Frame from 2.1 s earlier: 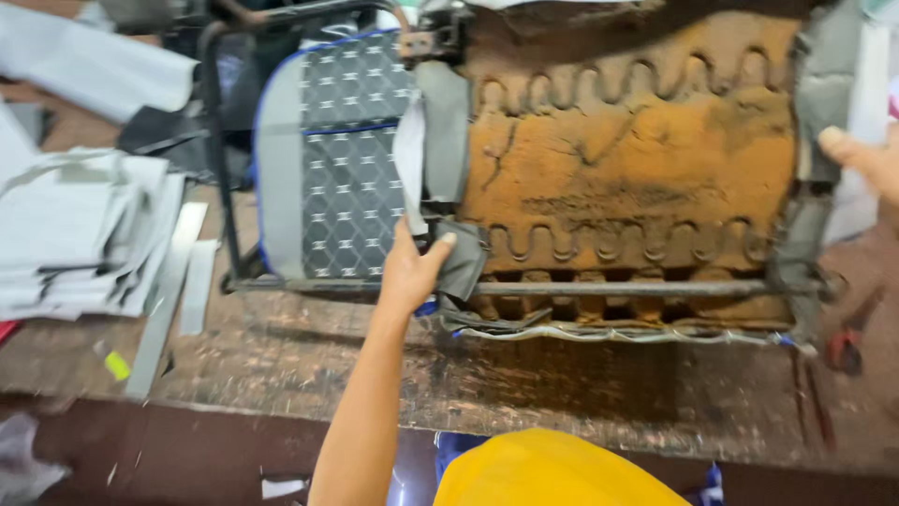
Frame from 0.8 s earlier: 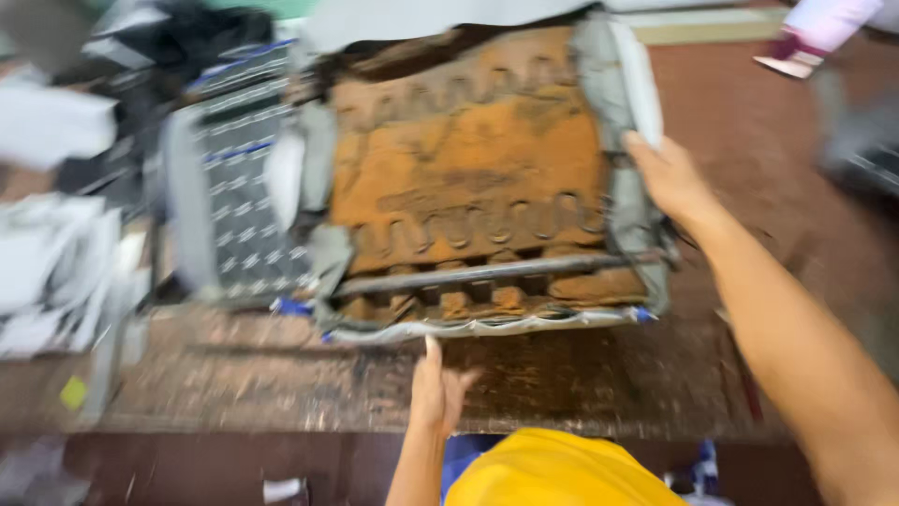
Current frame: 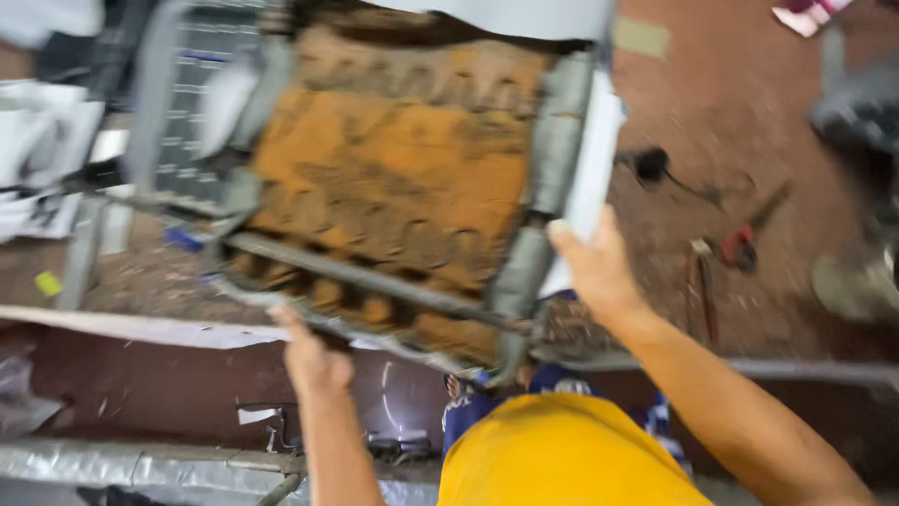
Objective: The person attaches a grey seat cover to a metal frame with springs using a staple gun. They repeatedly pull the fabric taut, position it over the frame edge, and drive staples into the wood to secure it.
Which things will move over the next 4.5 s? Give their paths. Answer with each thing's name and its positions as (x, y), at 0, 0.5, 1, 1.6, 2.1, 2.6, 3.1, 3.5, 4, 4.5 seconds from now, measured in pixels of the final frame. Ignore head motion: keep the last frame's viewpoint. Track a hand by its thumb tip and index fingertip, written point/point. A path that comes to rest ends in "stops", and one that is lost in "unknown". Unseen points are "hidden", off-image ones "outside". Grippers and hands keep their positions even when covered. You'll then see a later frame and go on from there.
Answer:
car seat with orange foam, springs and grey cover: (386, 176) (350, 183) (375, 171) stops
hog ring pliers with reddish handles: (701, 285) (701, 285) (701, 285) (654, 289) (648, 284) (650, 279) (663, 313) (666, 336) (668, 304) (690, 288)
small metal hog ring: hidden hidden hidden hidden hidden hidden (862, 282) (730, 250) (640, 284) (671, 260)
left hand: (281, 309)/(308, 286) (264, 366)/(269, 342) unknown
right hand: (558, 226)/(568, 213) (591, 308)/(592, 300) (646, 324)/(667, 304) (604, 336)/(606, 306) (618, 346)/(609, 321) (629, 334)/(620, 314) (623, 328)/(612, 315) (630, 329)/(620, 320) (679, 338)/(652, 321) (703, 329)/(675, 311)

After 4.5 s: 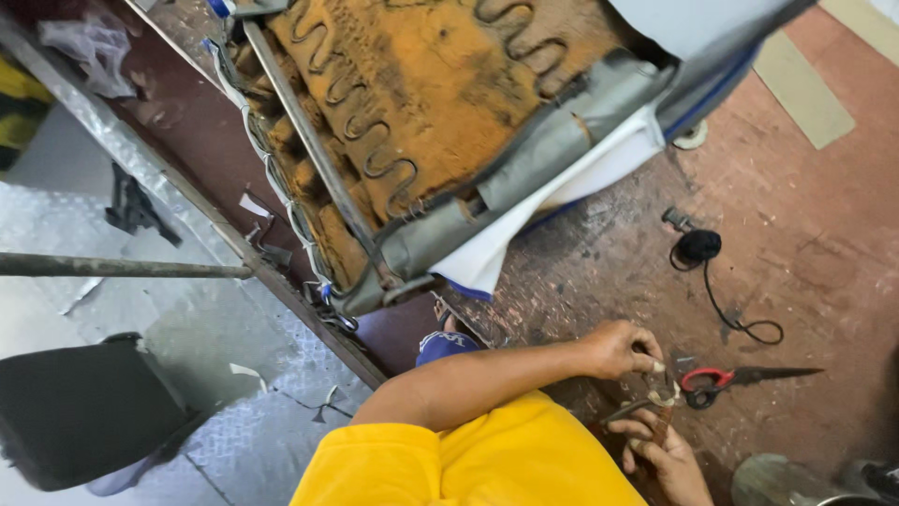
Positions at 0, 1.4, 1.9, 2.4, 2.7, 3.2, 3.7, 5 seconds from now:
hog ring pliers with reddish handles: (657, 405) (661, 334) (643, 337) stops
small metal hog ring: (663, 370) (669, 303) hidden hidden hidden hidden hidden hidden
left hand: (657, 370)/(655, 358) (452, 389)/(454, 385) (400, 246)/(400, 222) (519, 190)/(516, 183) (527, 182)/(522, 191) (537, 173)/(518, 168) (574, 202)/(567, 197) (574, 149)/(571, 70)
right hand: (637, 443)/(630, 409) (643, 356)/(687, 337) (632, 283)/(657, 254) (661, 248)/(673, 225) (611, 162)/(590, 130) (607, 161)/(607, 117) (662, 158)/(672, 133) (637, 98)/(603, 92)

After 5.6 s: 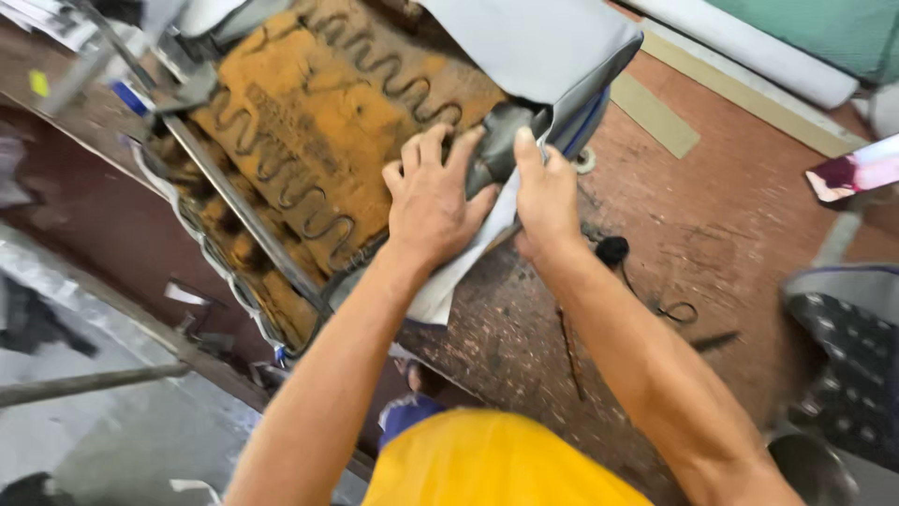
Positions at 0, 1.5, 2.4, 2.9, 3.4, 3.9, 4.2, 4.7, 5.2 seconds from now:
left hand: (492, 191)/(474, 132) (465, 181)/(462, 163) (484, 207)/(469, 202) (461, 181)/(453, 185) (441, 170)/(435, 180) (462, 157)/(452, 162) (458, 152)/(455, 155) (452, 145)/(449, 139) (454, 148)/(456, 141)
right hand: (522, 133)/(508, 146) (516, 147)/(507, 134) (525, 168)/(508, 159) (489, 170)/(485, 153) (467, 154)/(469, 144) (472, 151)/(464, 143) (470, 142)/(465, 127) (469, 138)/(462, 132) (468, 137)/(460, 123)

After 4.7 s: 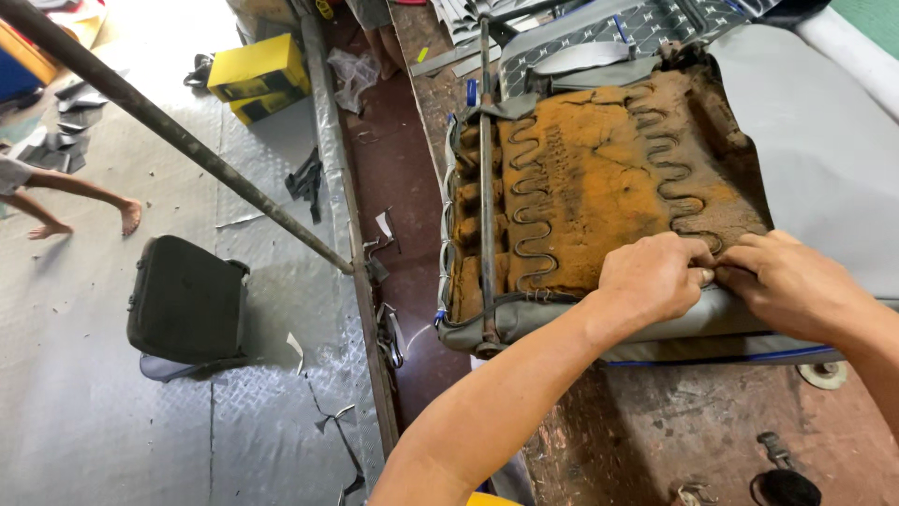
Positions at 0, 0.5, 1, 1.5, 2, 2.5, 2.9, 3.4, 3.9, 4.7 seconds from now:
hog ring pliers with reddish handles: (688, 496) (688, 496) (688, 496) outside outside (855, 406) outside outside (851, 304) outside
small metal hog ring: hidden hidden hidden hidden hidden (758, 347) (798, 324) (854, 292) outside (831, 329)
left hand: (709, 277)/(708, 268) (708, 280)/(714, 274) (697, 281)/(698, 270) (685, 266)/(681, 257) (698, 284)/(698, 276) (735, 326)/(728, 332) (752, 355)/(746, 353) (742, 326)/(732, 327) (736, 312)/(730, 316) (739, 319)/(734, 323)
right hand: (727, 278)/(723, 269) (728, 277)/(728, 261) outside outside outside (896, 443)/(869, 403) outside (837, 371)/outside outside/(795, 330) outside

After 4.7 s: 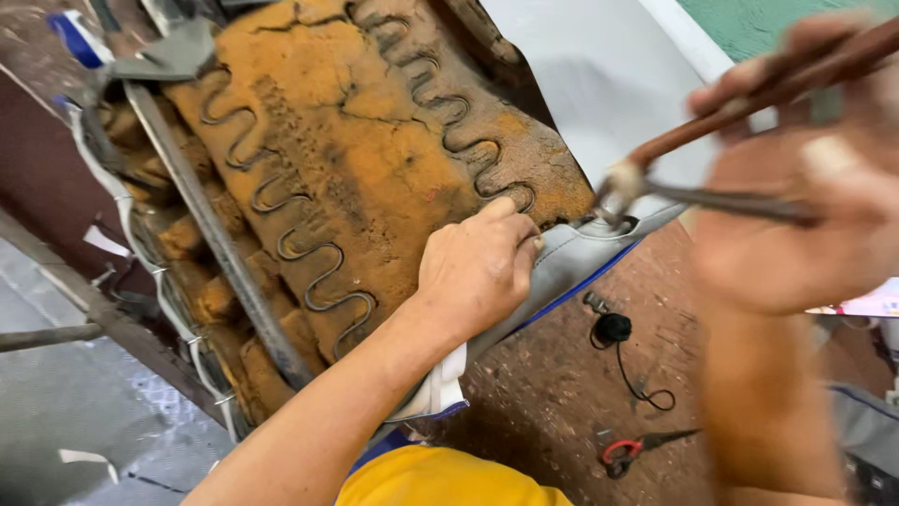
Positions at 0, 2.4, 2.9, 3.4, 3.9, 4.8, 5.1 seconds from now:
hog ring pliers with reddish handles: (688, 162) (556, 180) (547, 168) (571, 317) (599, 487) outside outside
small metal hog ring: (607, 225) hidden hidden (551, 234) hidden hidden hidden
left hand: (537, 245)/(532, 246) (531, 246)/(534, 238) (534, 239)/(532, 228) (537, 241)/(531, 238) (546, 445)/(556, 454) outside outside
right hand: (784, 172)/(868, 61) (568, 85)/(552, 114) (548, 53)/(551, 78) outside/(891, 229) outside outside outside

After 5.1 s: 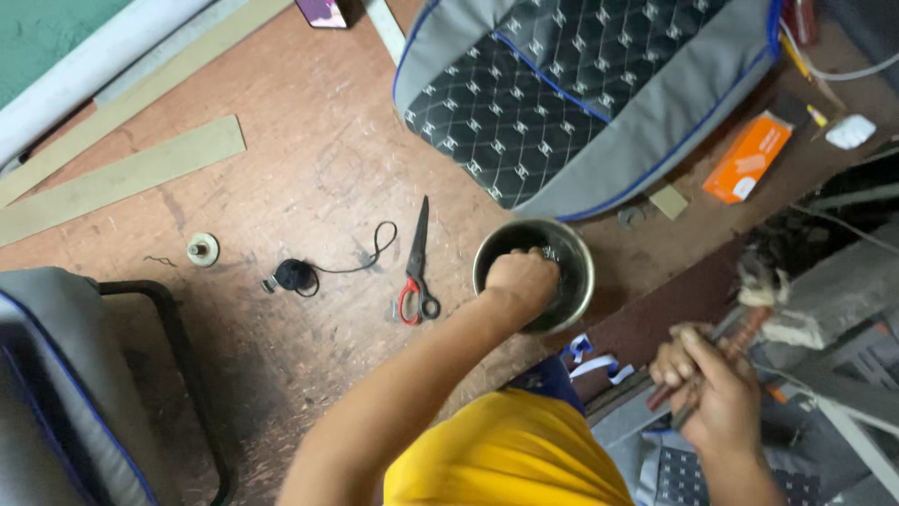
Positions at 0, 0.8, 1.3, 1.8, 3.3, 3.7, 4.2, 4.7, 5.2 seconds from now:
hog ring pliers with reddish handles: (733, 330) (722, 305) (722, 319) (718, 315) (572, 347) (518, 361) (490, 368) (464, 354) (397, 383)
small metal hog ring: hidden hidden hidden hidden (553, 259) (474, 313) (421, 373) (405, 366) (363, 373)
left hand: (538, 283)/(539, 281) (539, 279)/(541, 278) (536, 266)/(539, 255) (539, 271)/(536, 268) (547, 267)/(551, 261) (463, 330)/(467, 325) (419, 383)/(422, 370) (401, 375)/(401, 361) (357, 378)/(362, 370)
right hand: (691, 335)/(680, 337) (675, 309)/(668, 308) (674, 320)/(667, 316) (665, 322)/(659, 317) (552, 375)/(545, 352) (529, 389)/(519, 391) (514, 412)/(502, 405) (489, 394)/(482, 385) (409, 393)/(401, 390)

